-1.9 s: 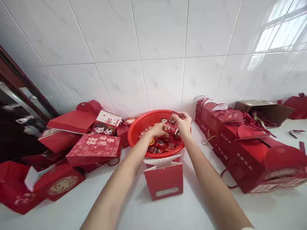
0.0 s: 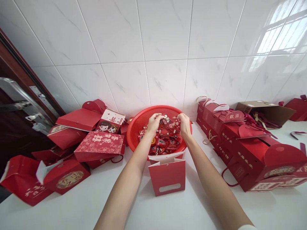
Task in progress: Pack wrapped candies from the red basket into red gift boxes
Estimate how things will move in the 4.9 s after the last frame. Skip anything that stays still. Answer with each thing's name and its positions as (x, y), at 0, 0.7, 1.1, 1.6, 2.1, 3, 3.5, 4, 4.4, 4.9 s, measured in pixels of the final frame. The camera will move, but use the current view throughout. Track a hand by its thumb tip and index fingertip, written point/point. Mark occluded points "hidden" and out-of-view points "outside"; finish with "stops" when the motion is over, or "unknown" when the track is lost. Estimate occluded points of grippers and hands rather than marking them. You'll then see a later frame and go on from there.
handful of red wrapped candies: (176, 122) (170, 125) (172, 126) (168, 122) (168, 123) (162, 133) (163, 131) (163, 128) stops
left hand: (164, 116)/(163, 116) (167, 123)/(163, 121) (171, 124)/(169, 120) (168, 120)/(167, 118) (164, 119)/(162, 117) (162, 130)/(161, 127) (162, 127)/(161, 124) (160, 124)/(160, 121) (159, 122)/(159, 119) (162, 122)/(161, 118)
right hand: (176, 117)/(178, 119) (173, 115)/(174, 119) (176, 115)/(178, 120) (169, 117)/(169, 120) (173, 114)/(173, 118) (164, 128)/(164, 129) (166, 124)/(166, 125) (165, 123)/(166, 124) (167, 122)/(167, 123) (164, 120)/(166, 124)

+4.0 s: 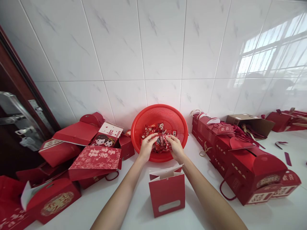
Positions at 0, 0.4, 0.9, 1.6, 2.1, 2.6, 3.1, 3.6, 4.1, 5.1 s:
plain red gift box with oval window: (167, 193) (167, 193) (167, 193) (167, 193) (167, 193) (168, 183) (163, 170) (165, 171) stops
handful of red wrapped candies: (162, 141) (162, 140) (162, 140) (164, 137) (170, 136) (172, 147) (168, 145) (167, 144) (162, 151) (162, 156)
left hand: (159, 137)/(158, 134) (158, 135)/(158, 132) (161, 135)/(160, 131) (166, 137)/(165, 133) (163, 144)/(159, 144) (165, 168)/(168, 168) (163, 166)/(164, 156) (165, 158)/(165, 156) (163, 164)/(167, 148) (165, 165)/(168, 153)
right hand: (164, 136)/(165, 137) (165, 135)/(166, 136) (163, 134)/(165, 137) (170, 127)/(170, 130) (177, 124)/(179, 125) (173, 137)/(177, 138) (167, 137)/(171, 138) (167, 136)/(172, 137) (163, 143)/(166, 144) (160, 144)/(159, 146)

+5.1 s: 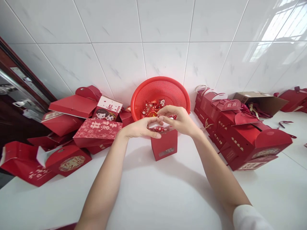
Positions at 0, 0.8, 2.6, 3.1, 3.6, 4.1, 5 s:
plain red gift box with oval window: (165, 142) (162, 133) (284, 166) stops
gift box with cartoon bride and groom: hidden hidden hidden (48, 202) (100, 161) (142, 151) (154, 160)
handful of red wrapped candies: (161, 128) (166, 145) hidden hidden hidden hidden hidden
left hand: (163, 137)/(167, 127) (154, 117)/(155, 105) (159, 146)/(167, 147) unknown
right hand: (159, 117)/(158, 119) (166, 118)/(164, 106) unknown

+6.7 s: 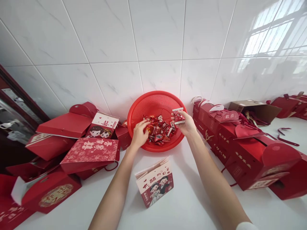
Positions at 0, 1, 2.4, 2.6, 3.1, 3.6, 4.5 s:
handful of red and white wrapped candies: (178, 116) (176, 118) (178, 115) (175, 116) (174, 117) (166, 120) (170, 117)
left hand: (146, 130)/(151, 123) (142, 133)/(147, 126) (153, 119)/(152, 119) (154, 117)/(153, 116) (153, 117)/(151, 111) (160, 120)/(161, 118) (164, 122)/(159, 125)
right hand: (176, 110)/(176, 111) (173, 112)/(174, 113) (175, 110)/(176, 111) (173, 111)/(174, 112) (171, 112)/(173, 114) (161, 125)/(163, 115) (167, 119)/(167, 116)

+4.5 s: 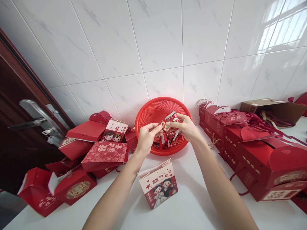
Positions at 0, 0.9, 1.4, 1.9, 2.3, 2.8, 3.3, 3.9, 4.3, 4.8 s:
gift box with cartoon bride and groom: (159, 185) (159, 185) (159, 185) (159, 185) (159, 185) (159, 185) (159, 185) (167, 170) (164, 158) (164, 161)
handful of red and white wrapped candies: (170, 121) (174, 118) (173, 118) (174, 117) (175, 117) (169, 121) (171, 122) (168, 134) (168, 133) (164, 138)
left hand: (165, 126)/(161, 129) (149, 123)/(151, 122) (152, 133)/(152, 132) (161, 136)/(162, 133) (158, 132)/(160, 131) (154, 125)/(151, 123) (151, 146)/(150, 144) (159, 146)/(163, 146) (160, 146)/(161, 148) (159, 152)/(162, 141)
right hand: (166, 123)/(168, 121) (167, 120)/(170, 116) (167, 120)/(169, 116) (168, 120)/(169, 116) (168, 120)/(170, 116) (164, 124)/(163, 120) (165, 127)/(164, 119) (162, 141)/(159, 136) (164, 137)/(161, 134) (162, 143)/(159, 141)

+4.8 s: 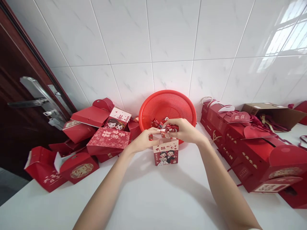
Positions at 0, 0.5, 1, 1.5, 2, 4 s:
handful of red and white wrapped candies: (169, 129) (163, 126) (166, 137) (167, 135) hidden hidden
right hand: (167, 133)/(164, 131) (161, 128)/(164, 129) (167, 137)/(163, 139) (168, 131)/(166, 134) (167, 133)/(162, 137) (172, 125)/(174, 131)

